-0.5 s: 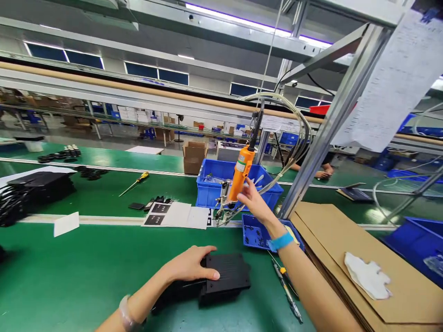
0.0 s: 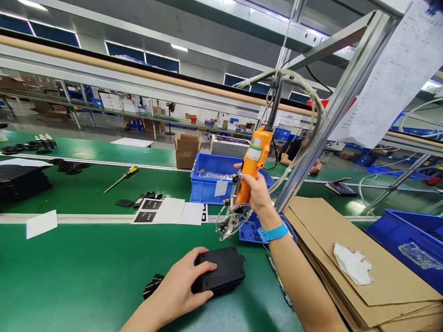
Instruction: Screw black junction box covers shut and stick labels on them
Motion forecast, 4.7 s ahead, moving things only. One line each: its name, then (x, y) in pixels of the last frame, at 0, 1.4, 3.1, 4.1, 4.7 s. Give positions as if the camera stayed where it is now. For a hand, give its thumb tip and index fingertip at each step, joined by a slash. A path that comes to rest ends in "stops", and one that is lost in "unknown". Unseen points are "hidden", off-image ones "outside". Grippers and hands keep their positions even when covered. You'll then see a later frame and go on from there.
orange electric screwdriver: (253, 164) (288, 175) (286, 157) (238, 175) (284, 157)
left hand: (204, 294)/(216, 269) (208, 291)/(215, 269) (211, 303)/(218, 268) (209, 298)/(217, 267) (208, 290)/(216, 265)
right hand: (239, 174)/(236, 168) (291, 180)/(265, 176) (294, 151)/(264, 147) (227, 182)/(214, 185) (273, 169)/(244, 162)

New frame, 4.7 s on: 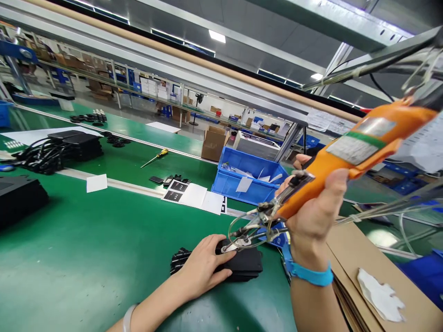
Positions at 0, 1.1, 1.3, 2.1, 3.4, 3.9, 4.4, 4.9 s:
orange electric screwdriver: (339, 164) (303, 199) (326, 197) (319, 189) (315, 198) (341, 167) (295, 178) (295, 181)
black junction box with cables: (240, 259) (234, 252) (233, 251) (198, 222) stops
black junction box with cables: hidden hidden hidden (237, 263) (231, 245) stops
right hand: (338, 173)/(297, 162) (264, 210)/(270, 208) (286, 204)/(290, 195) (303, 190)/(309, 182) (285, 206)/(288, 202) (348, 178)/(306, 163) (290, 182)/(277, 180) (286, 188)/(275, 186)

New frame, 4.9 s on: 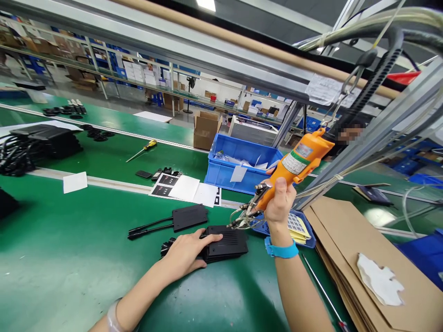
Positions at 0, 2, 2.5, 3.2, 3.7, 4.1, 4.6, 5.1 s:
orange electric screwdriver: (291, 169) hidden (290, 181) (312, 195) (361, 164) (320, 183) (316, 188) (327, 196)
black junction box with cables: (226, 241) (240, 245) (235, 245) (234, 242) (189, 213) stops
left hand: (200, 263)/(218, 236) (230, 268)/(227, 237) (227, 265)/(228, 238) (224, 262)/(224, 232) (179, 227)/(179, 206) (222, 264)/(229, 242) stops

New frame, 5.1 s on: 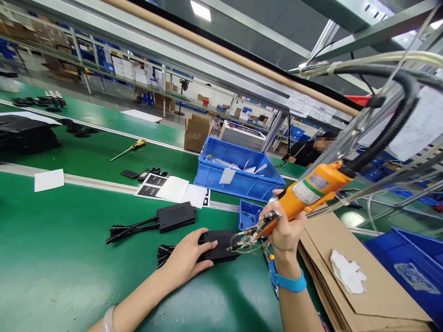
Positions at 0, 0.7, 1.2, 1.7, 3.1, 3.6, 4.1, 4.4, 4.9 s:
orange electric screwdriver: (302, 195) (279, 176) (280, 177) (306, 156) (308, 156) (266, 187) (268, 195) (324, 179) (305, 184)
black junction box with cables: (219, 245) (222, 246) (222, 245) (223, 248) (224, 249) (222, 249) (220, 248) (210, 227) (178, 211)
left hand: (207, 263)/(215, 243) (204, 268)/(215, 244) (199, 270)/(214, 243) (202, 274)/(218, 246) (211, 266)/(218, 245) unknown
right hand: (281, 201)/(279, 194) (280, 181)/(264, 176) (278, 187)/(262, 183) (307, 168)/(280, 152) (300, 173)/(275, 157) (236, 199)/(240, 198) (230, 211)/(236, 211) (277, 194)/(284, 184) (276, 195)/(279, 188)

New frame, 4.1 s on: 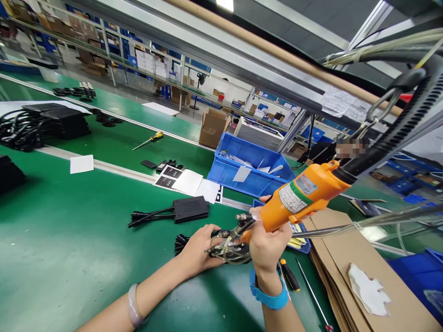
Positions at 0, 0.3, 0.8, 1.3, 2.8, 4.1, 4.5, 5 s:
orange electric screwdriver: (294, 198) (369, 187) (337, 191) (319, 199) (305, 186) (300, 172) (276, 179) (276, 186)
black junction box with cables: (232, 245) (223, 224) (193, 205) stops
left hand: (223, 259)/(226, 245) (208, 236)/(211, 213) (212, 245)/(218, 225) (219, 263)/(227, 243) (217, 265)/(227, 244) (223, 266)/(231, 246) stops
right hand: (251, 211)/(257, 211) (307, 199)/(315, 188) (301, 199)/(304, 192) (288, 207)/(290, 201) (306, 195)/(287, 183) (299, 183)/(277, 170) (271, 188)/(255, 185) (250, 193)/(254, 192)

